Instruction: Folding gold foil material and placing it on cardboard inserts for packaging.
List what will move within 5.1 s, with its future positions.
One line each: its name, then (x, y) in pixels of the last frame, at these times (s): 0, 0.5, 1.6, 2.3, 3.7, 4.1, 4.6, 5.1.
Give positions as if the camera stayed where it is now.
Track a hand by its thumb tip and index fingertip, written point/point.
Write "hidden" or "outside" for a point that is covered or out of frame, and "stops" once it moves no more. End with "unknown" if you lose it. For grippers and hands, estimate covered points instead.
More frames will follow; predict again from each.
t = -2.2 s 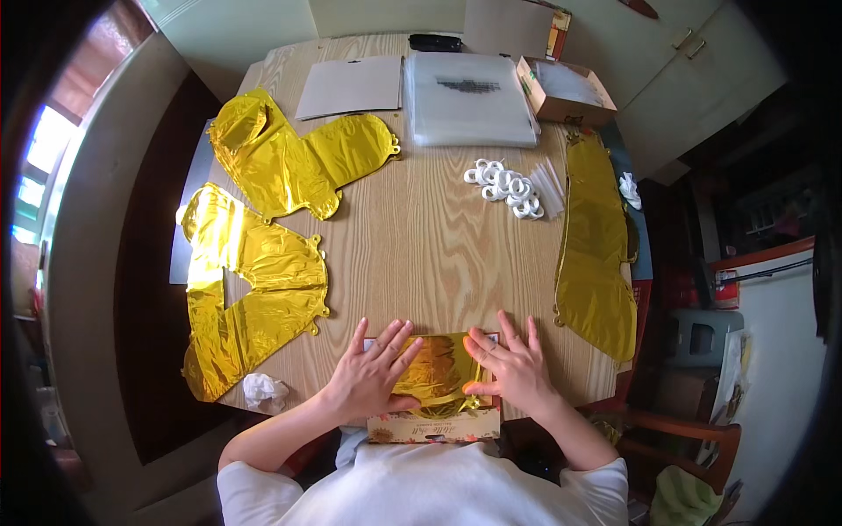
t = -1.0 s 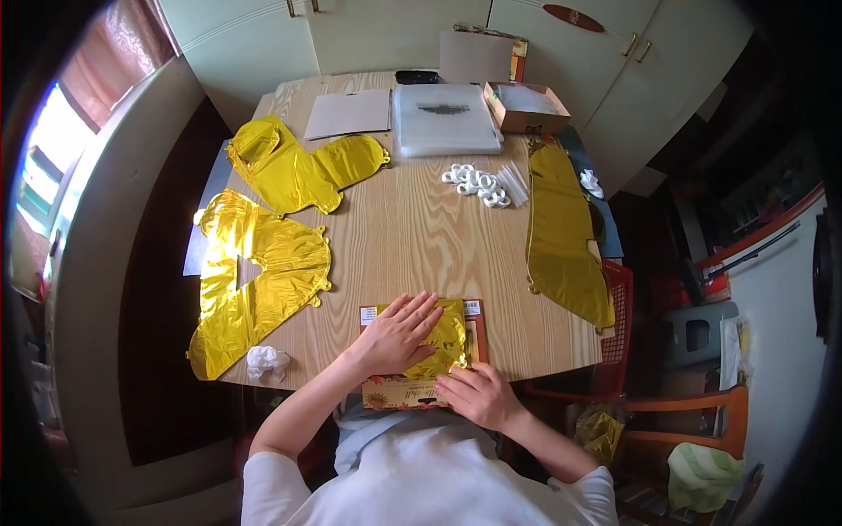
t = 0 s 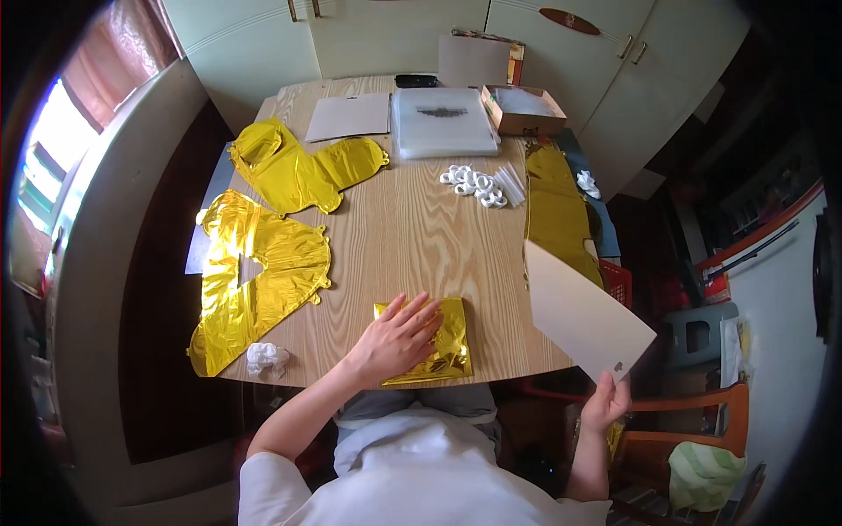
folded gold foil balloon: (424, 339) (421, 341) (405, 314) (416, 312) (418, 314) (419, 314) (416, 333) (412, 341)
cardboard insert with printed front: (583, 313) (568, 278) (429, 311) (429, 311) (428, 313) (430, 312) (424, 329) (420, 335)
left hand: (434, 353)/(438, 312) (429, 390)/(430, 342) (375, 314)/(395, 312) (383, 325)/(375, 285) (393, 356)/(397, 280) (395, 355)/(397, 282) (399, 377)/(389, 308) (403, 395)/(381, 318)
right hand: (605, 375)/(608, 360) (593, 334)/(589, 323) (450, 332)/(454, 298) (435, 338)/(439, 285) (441, 356)/(445, 278) (446, 354)/(444, 278) (452, 361)/(433, 294) (464, 357)/(425, 301)

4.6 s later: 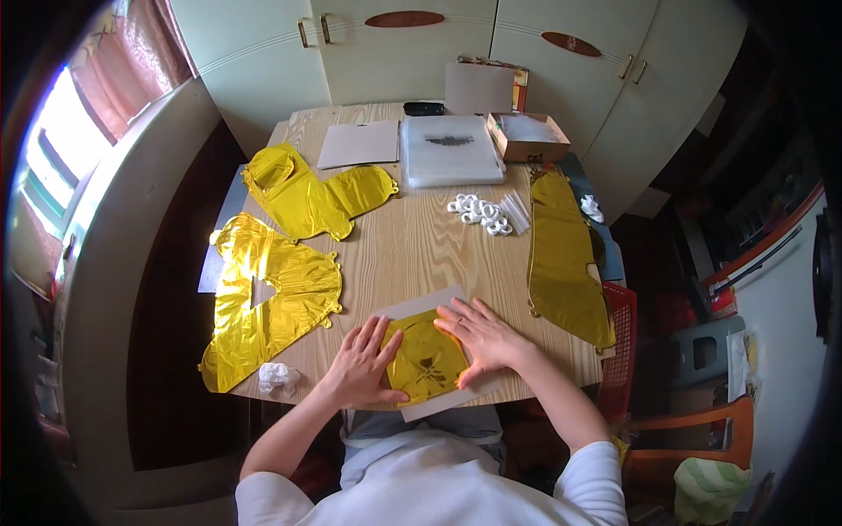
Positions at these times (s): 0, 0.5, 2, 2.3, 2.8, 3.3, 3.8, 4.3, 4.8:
cardboard insert with printed front: (432, 352) (428, 359) (420, 338) stops
left hand: (407, 398)/(398, 332) (410, 415)/(390, 342) (422, 357)/(445, 327) stops
right hand: (458, 384)/(440, 319) (470, 380)/(432, 326) (456, 357)/(442, 316) (442, 408)/(436, 391) (439, 406)/(432, 388) (433, 403)/(428, 386) (431, 404)/(429, 388) (425, 406)/(430, 394) (433, 407)/(431, 387)

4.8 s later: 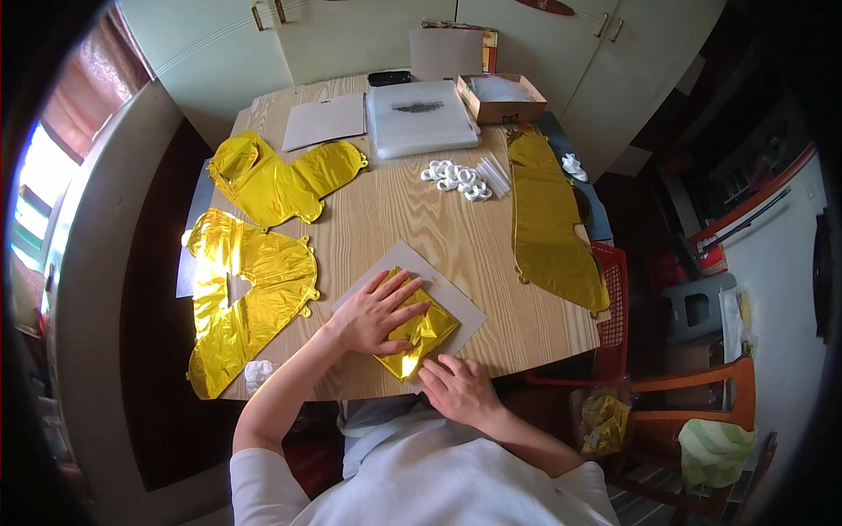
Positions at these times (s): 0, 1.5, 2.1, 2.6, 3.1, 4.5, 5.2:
left hand: (411, 343)/(427, 301) (403, 370)/(428, 301) (404, 369)/(428, 301) unknown
right hand: (426, 388)/(422, 367) (415, 399)/(417, 372) (413, 404)/(415, 374) (417, 407)/(415, 376) (431, 379)/(419, 362) (433, 385)/(423, 369) (425, 368)/(429, 359)

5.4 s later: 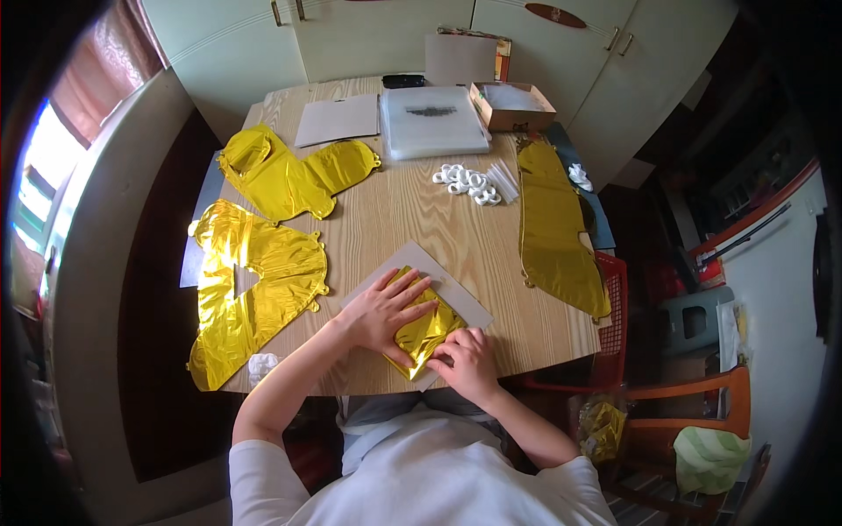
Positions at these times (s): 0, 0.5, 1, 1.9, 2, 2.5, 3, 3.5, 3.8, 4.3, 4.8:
right hand: (428, 365)/(438, 358) (428, 360)/(438, 355) (429, 364)/(436, 357) (425, 357)/(429, 352) (425, 356)/(428, 353) (433, 387)/(425, 375) (428, 388)/(418, 369) (431, 389)/(426, 368) (435, 378)/(432, 358) (431, 377)/(425, 356) (435, 383)/(426, 362)

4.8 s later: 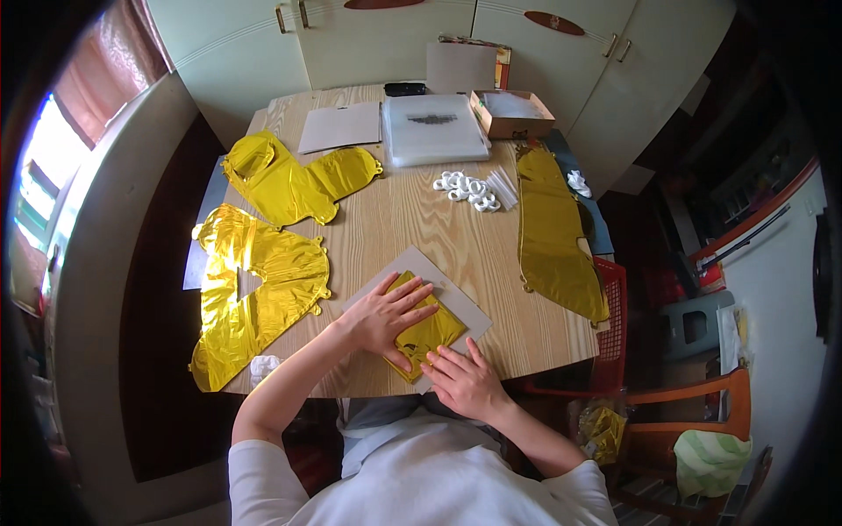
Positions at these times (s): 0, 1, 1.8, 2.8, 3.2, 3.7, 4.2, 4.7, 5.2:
folded gold foil balloon: (412, 327) (410, 327) (394, 365) (372, 364) (355, 350) (339, 363) (386, 382) (380, 377) (364, 371)
cardboard insert with printed front: (416, 320) (416, 320) (399, 353) (375, 353) (358, 336) (343, 351) (391, 374) (386, 370) (367, 362)
clear plastic bag with warning text: hidden hidden hidden (438, 122) (435, 129) (413, 238) (412, 266) (407, 272) (398, 281)
left hand: (409, 370)/(436, 304) (411, 352)/(426, 288) (386, 417)/(390, 408) (373, 405)/(377, 400) (362, 393)/(368, 388) (345, 404)/(348, 397) (381, 419)/(389, 415) (375, 413)/(383, 409) (372, 404)/(379, 398)
right hand: (435, 386)/(426, 366) (442, 348)/(448, 321) (432, 379)/(436, 352) (416, 165)/(419, 140) (425, 140)/(430, 133) (396, 261)/(407, 241) (413, 302)/(410, 288) (399, 307)/(398, 303) (393, 320)/(393, 315)

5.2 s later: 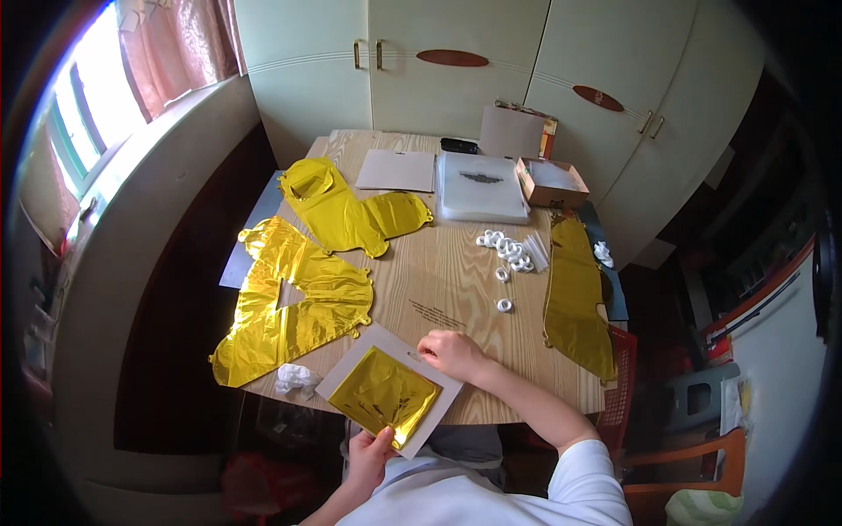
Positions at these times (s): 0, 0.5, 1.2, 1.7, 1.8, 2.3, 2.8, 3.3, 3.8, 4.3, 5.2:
folded gold foil balloon: (385, 397) (389, 393) (399, 400) (394, 395) (394, 396) (397, 400) (401, 394) (409, 390) (418, 379) (420, 374) (440, 349)
cardboard insert with printed front: (391, 389) (393, 385) (406, 392) (399, 387) (399, 388) (404, 390) (408, 386) (412, 383) (420, 374) (421, 369) (440, 347)
clear plastic bag with warning text: (435, 320) (437, 327) (438, 345) (418, 359) (416, 362) (411, 375) (408, 380) (411, 381) (420, 375) (420, 371) (443, 352)
small white ribbon roll: (504, 305) (504, 305) (504, 305) (504, 305) (504, 305) (504, 305) (504, 305) (504, 305) (504, 305) (504, 305) (522, 332)
left hand: (387, 428)/(394, 425) (399, 426)/(406, 423) (411, 432)/(417, 429) (401, 430)/(407, 425) (402, 430)/(408, 427) (387, 434)/(393, 433) (397, 432)/(402, 435) (392, 431)/(410, 430) (410, 434)/(430, 431) (398, 413)/(401, 399) (407, 371)/(408, 362)
right hand: (422, 355)/(423, 350) (420, 362)/(422, 361) (404, 368)/(407, 368) (402, 387)/(405, 387) (398, 395)/(401, 395) (399, 407)/(401, 407) (400, 419)/(400, 415) (412, 428)/(404, 411) (424, 418)/(421, 398) (436, 413)/(433, 392) (512, 325)/(511, 321)

